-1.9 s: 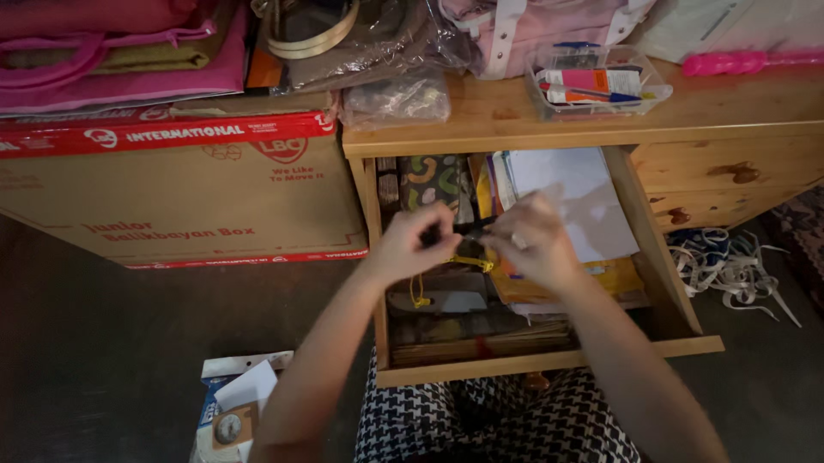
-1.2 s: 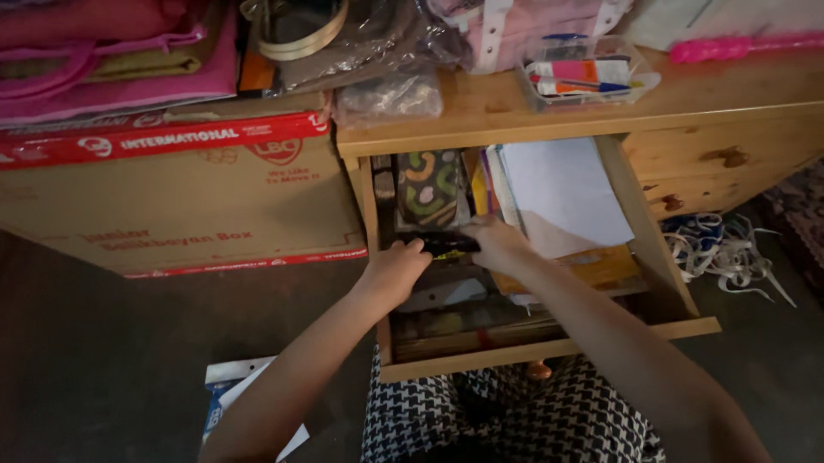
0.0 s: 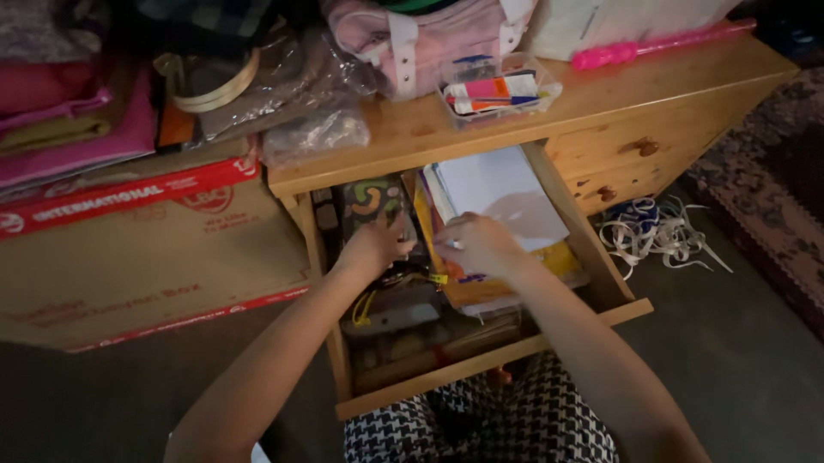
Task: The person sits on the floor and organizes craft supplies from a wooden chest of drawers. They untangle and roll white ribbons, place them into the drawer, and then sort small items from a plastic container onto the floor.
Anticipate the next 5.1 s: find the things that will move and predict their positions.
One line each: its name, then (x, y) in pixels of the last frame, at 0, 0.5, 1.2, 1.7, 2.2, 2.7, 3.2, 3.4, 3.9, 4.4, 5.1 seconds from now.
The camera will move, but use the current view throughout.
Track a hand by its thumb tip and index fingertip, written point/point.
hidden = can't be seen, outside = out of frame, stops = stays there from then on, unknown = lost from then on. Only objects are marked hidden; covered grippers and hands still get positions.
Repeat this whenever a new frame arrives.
wooden drawer: (457, 270) (457, 270) (443, 270) (428, 249) (406, 253) stops
white measuring tape ribbon: (680, 242) (680, 242) (680, 242) (680, 242) (617, 277) (675, 339) (676, 355) (661, 351) (665, 342) (733, 359) (660, 308)
left hand: (384, 250)/(410, 239) (394, 258)/(402, 220) (537, 345)/(540, 326) (497, 317)/(498, 295) (605, 341)/(620, 328) (658, 363)/(659, 360) (689, 304)/(688, 318) (702, 328)/(713, 322) (691, 186)/(685, 177) outside (661, 298)/(675, 303)
right hand: (436, 250)/(437, 241) (630, 246)/(629, 242) (572, 319)/(612, 288) (606, 280)/(597, 251) (597, 318)/(600, 322) outside (792, 381)/outside (679, 369)/(703, 355) (769, 439)/(739, 446) (792, 377)/(785, 326) (749, 374)/(772, 377)

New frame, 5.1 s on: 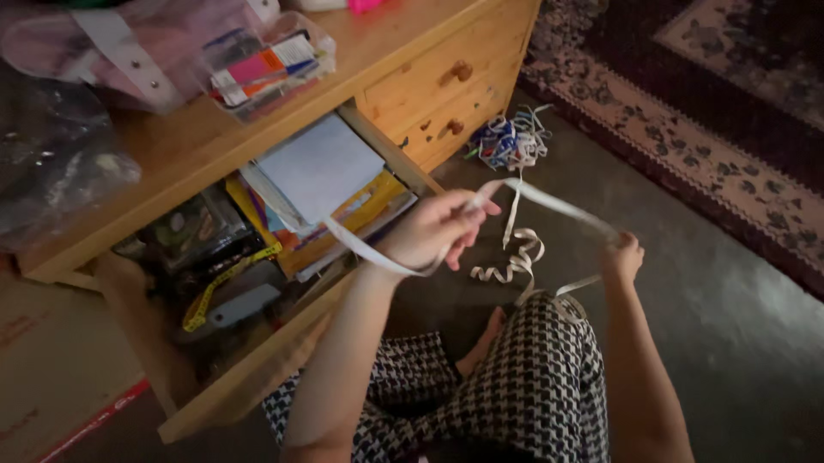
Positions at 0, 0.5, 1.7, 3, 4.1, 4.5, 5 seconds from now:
white measuring tape ribbon: (515, 212) (520, 244) (509, 271) (490, 289) (482, 292) (503, 293) (493, 278)
left hand: (478, 212)/(495, 211) (512, 238)/(507, 240) (487, 286)/(507, 268) (468, 257)/(478, 246) (467, 269)/(473, 256) (508, 330)/(499, 341) (465, 246)/(470, 267)
right hand: (608, 233)/(624, 227) (580, 206)/(571, 199) (498, 289)/(491, 279) (479, 419)/(488, 425) (484, 345)/(479, 364) (509, 240)/(503, 245) (513, 279)/(519, 269)

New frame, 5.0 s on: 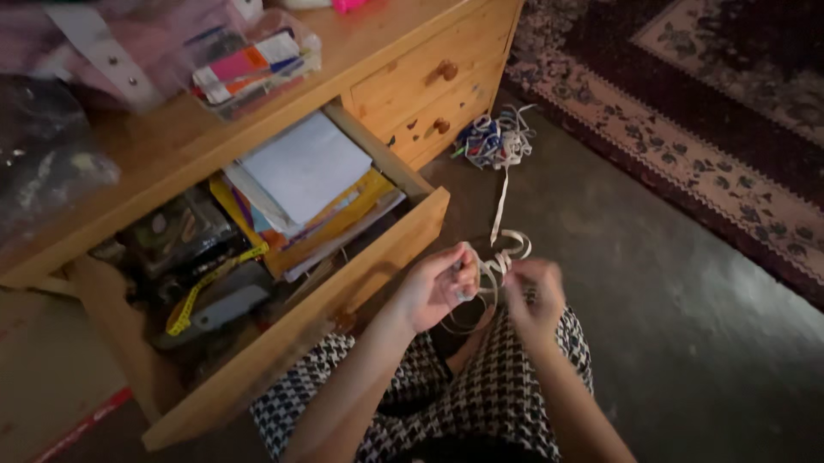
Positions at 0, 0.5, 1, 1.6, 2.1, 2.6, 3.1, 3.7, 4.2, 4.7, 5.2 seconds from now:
white measuring tape ribbon: (487, 273) (470, 268) (459, 273) (478, 263) (472, 261) (498, 260) (505, 252) (465, 260) (488, 270) (469, 248) (473, 256)
left hand: (458, 240)/(463, 261) (466, 267)/(464, 274) (438, 290)/(435, 288) (463, 274)/(470, 252) (468, 252)/(472, 219) (498, 293)/(497, 256) (479, 271)/(491, 259) (444, 242)/(450, 230) (489, 291)/(480, 255) (438, 237)/(448, 220) (452, 248)/(472, 234)
right hand: (505, 274)/(511, 264) (476, 297)/(469, 284) (450, 315)/(448, 304) (479, 275)/(485, 259) (457, 327)/(456, 327) (516, 249)/(522, 244) (460, 279)/(454, 260) (445, 307)/(438, 305) (523, 227)/(518, 245) (495, 249)/(496, 245) (485, 278)/(481, 270)

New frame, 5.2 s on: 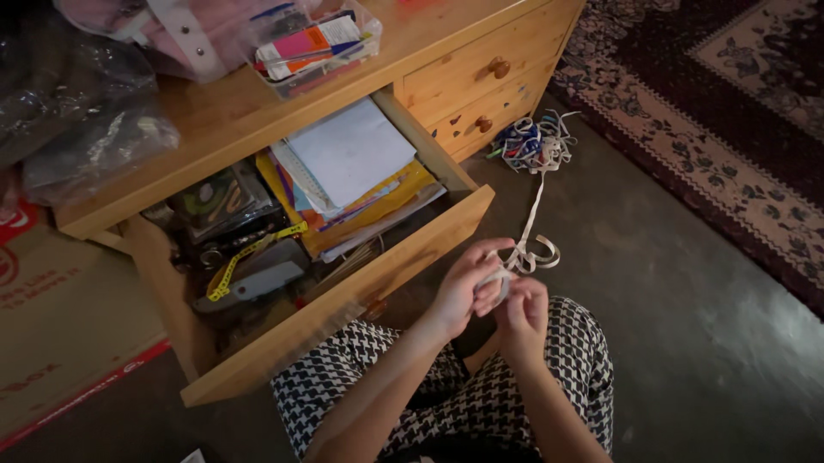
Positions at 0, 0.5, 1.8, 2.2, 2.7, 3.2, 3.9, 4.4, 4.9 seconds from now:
white measuring tape ribbon: (509, 268) (499, 267) (494, 280) (523, 294) (507, 284) (486, 271) (564, 181) (571, 220) (533, 240)
left hand: (490, 256)/(511, 245) (498, 278)/(483, 249) (479, 265)/(487, 245) (508, 310)/(516, 294) (487, 280)/(490, 266) (489, 211)/(506, 190) outside (574, 153)/(597, 134) (521, 189)/(540, 172)
right hand: (517, 291)/(514, 282) (501, 292)/(503, 280) (469, 330)/(470, 328) (539, 287)/(530, 289) (510, 269)/(516, 273) (452, 316)/(439, 330) (657, 286)/(651, 279) (545, 199)/(563, 178) (509, 221)/(504, 214)

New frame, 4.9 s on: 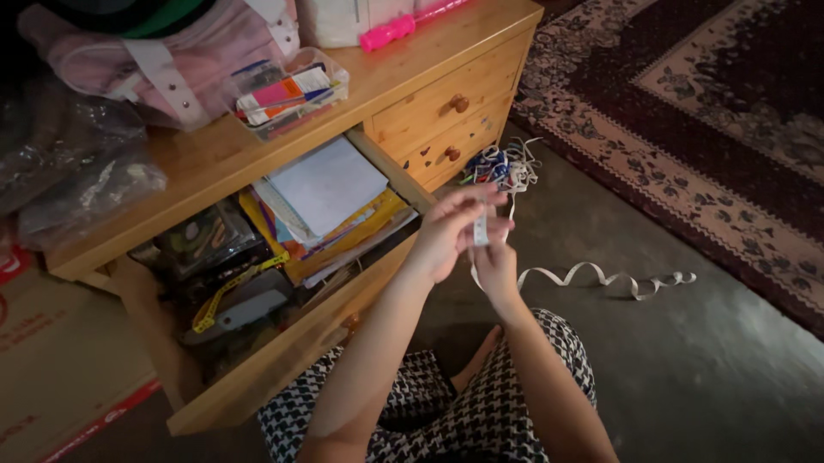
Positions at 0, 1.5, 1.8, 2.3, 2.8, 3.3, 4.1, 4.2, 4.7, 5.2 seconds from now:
white measuring tape ribbon: (496, 251) (467, 303) (488, 309) (459, 284) (453, 281) (459, 287) (486, 300) (494, 298) (445, 215) (470, 222)
left hand: (475, 206)/(490, 190) (455, 259)/(459, 230) (481, 279)/(478, 237) (461, 280)/(453, 239) (450, 279)/(460, 262) (473, 283)/(474, 266) (483, 326)/(486, 268) (488, 312)/(493, 264) (222, 180)/(236, 155) (457, 186)/(477, 168)
right hand: (475, 238)/(470, 232) (460, 334)/(471, 358) (518, 359)/(498, 356) (495, 297)/(490, 287) (471, 283)/(478, 274) (480, 272)/(496, 260) (514, 298)/(513, 303) (517, 293)/(520, 312) (534, 242)/(533, 236) (463, 264)/(459, 251)

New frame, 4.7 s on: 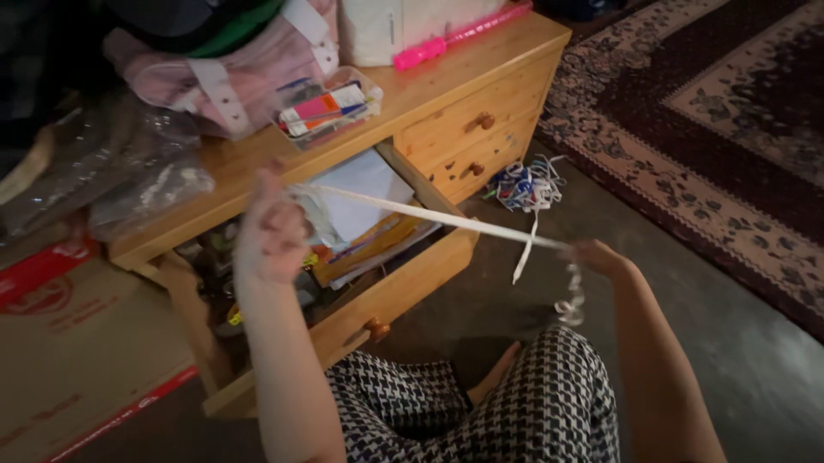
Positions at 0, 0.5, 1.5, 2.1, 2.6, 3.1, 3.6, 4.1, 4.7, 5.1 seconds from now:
white measuring tape ribbon: (470, 225) (493, 230) (497, 271) (501, 275) (484, 249) (477, 259) (465, 273) (481, 271) (501, 281) (496, 279)
left hand: (274, 182)/(287, 160) (481, 195)/(501, 180) (489, 239)/(502, 230) (491, 244)/(504, 227) (459, 223)/(474, 212) (461, 232)/(476, 225) (452, 238)/(457, 224) (477, 261)/(489, 225) (493, 278)/(494, 245) (478, 263)/(488, 268)
right hand: (558, 257)/(557, 251) (484, 271)/(481, 259) (497, 269)/(497, 252) (469, 301)/(467, 298) (497, 287)/(483, 269) (492, 263)/(479, 261) (528, 280)/(523, 278) (495, 326)/(487, 330) (511, 263)/(505, 273) (527, 274)/(504, 275)

